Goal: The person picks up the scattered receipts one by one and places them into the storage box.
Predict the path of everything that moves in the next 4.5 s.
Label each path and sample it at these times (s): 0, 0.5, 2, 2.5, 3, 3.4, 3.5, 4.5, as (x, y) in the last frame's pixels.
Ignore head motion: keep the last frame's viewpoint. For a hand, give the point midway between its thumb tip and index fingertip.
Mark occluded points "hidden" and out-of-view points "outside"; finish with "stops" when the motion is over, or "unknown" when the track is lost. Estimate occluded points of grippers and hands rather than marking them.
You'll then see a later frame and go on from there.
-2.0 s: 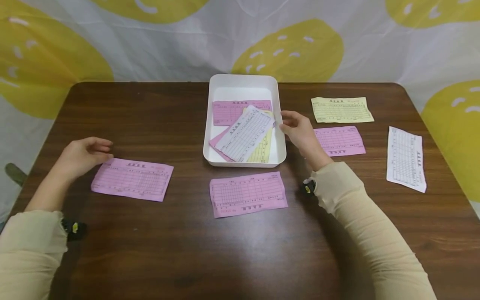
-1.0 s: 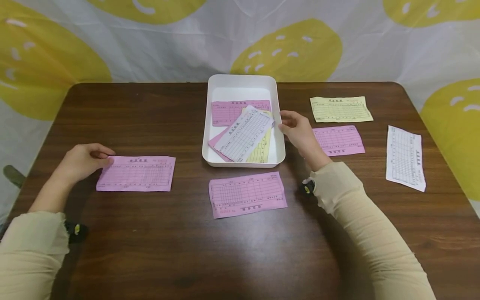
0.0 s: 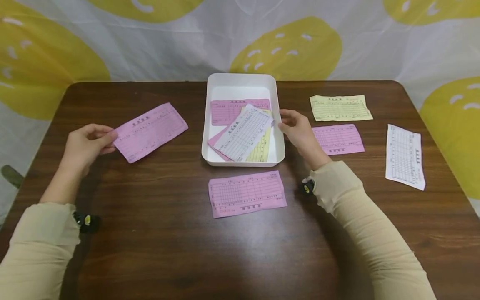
pink receipt: (150, 133) (151, 106) (236, 124) (241, 131) (243, 130) (244, 130) (244, 130) (242, 133)
left hand: (128, 134) (131, 120) (211, 126) (221, 130) (225, 130) (225, 129) (225, 128) (219, 126)

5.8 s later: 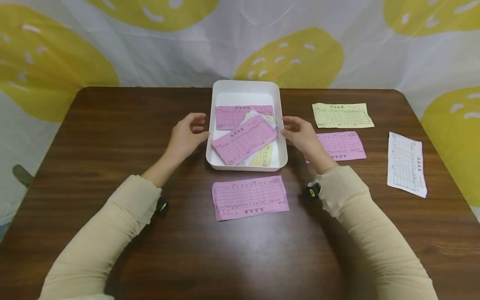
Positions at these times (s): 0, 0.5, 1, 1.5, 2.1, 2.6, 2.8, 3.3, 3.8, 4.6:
pink receipt: (251, 197) (251, 197) (251, 197) (251, 197) (253, 198) (250, 191) (250, 199) (248, 199) (248, 198) (246, 124)
right hand: (283, 126) (291, 132) (287, 150) (280, 169) (279, 176) (278, 181) (278, 181) (277, 186) (275, 177) (277, 135)

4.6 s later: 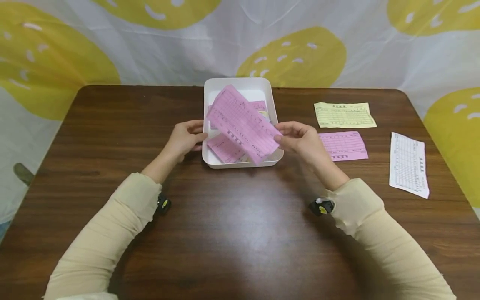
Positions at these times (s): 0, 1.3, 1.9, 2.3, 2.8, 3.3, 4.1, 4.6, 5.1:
pink receipt: (245, 123) (243, 131) (244, 137) stops
right hand: (276, 134) (268, 135) (292, 125) (324, 123) (347, 129) (359, 138) (358, 142) stops

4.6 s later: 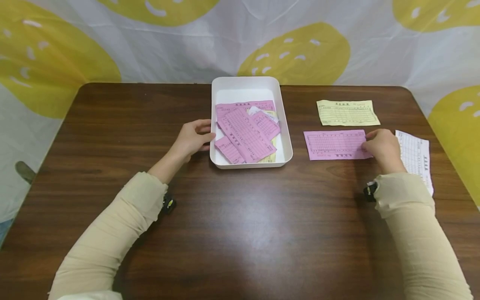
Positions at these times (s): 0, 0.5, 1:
pink receipt: (337, 145) (339, 147) (326, 141)
right hand: (362, 142) (361, 143) (346, 140)

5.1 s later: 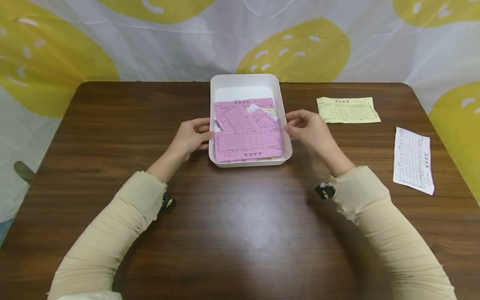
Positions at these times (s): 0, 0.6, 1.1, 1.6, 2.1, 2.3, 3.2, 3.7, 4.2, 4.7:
yellow receipt: (348, 110) (348, 110) (348, 110) (348, 110) (348, 110) (348, 111) (338, 110) (335, 114) (335, 97) (318, 77)
right hand: (286, 124) (322, 108) (356, 101) (368, 113) (370, 117) (369, 119) (359, 123) (357, 120) (354, 109) (342, 94)

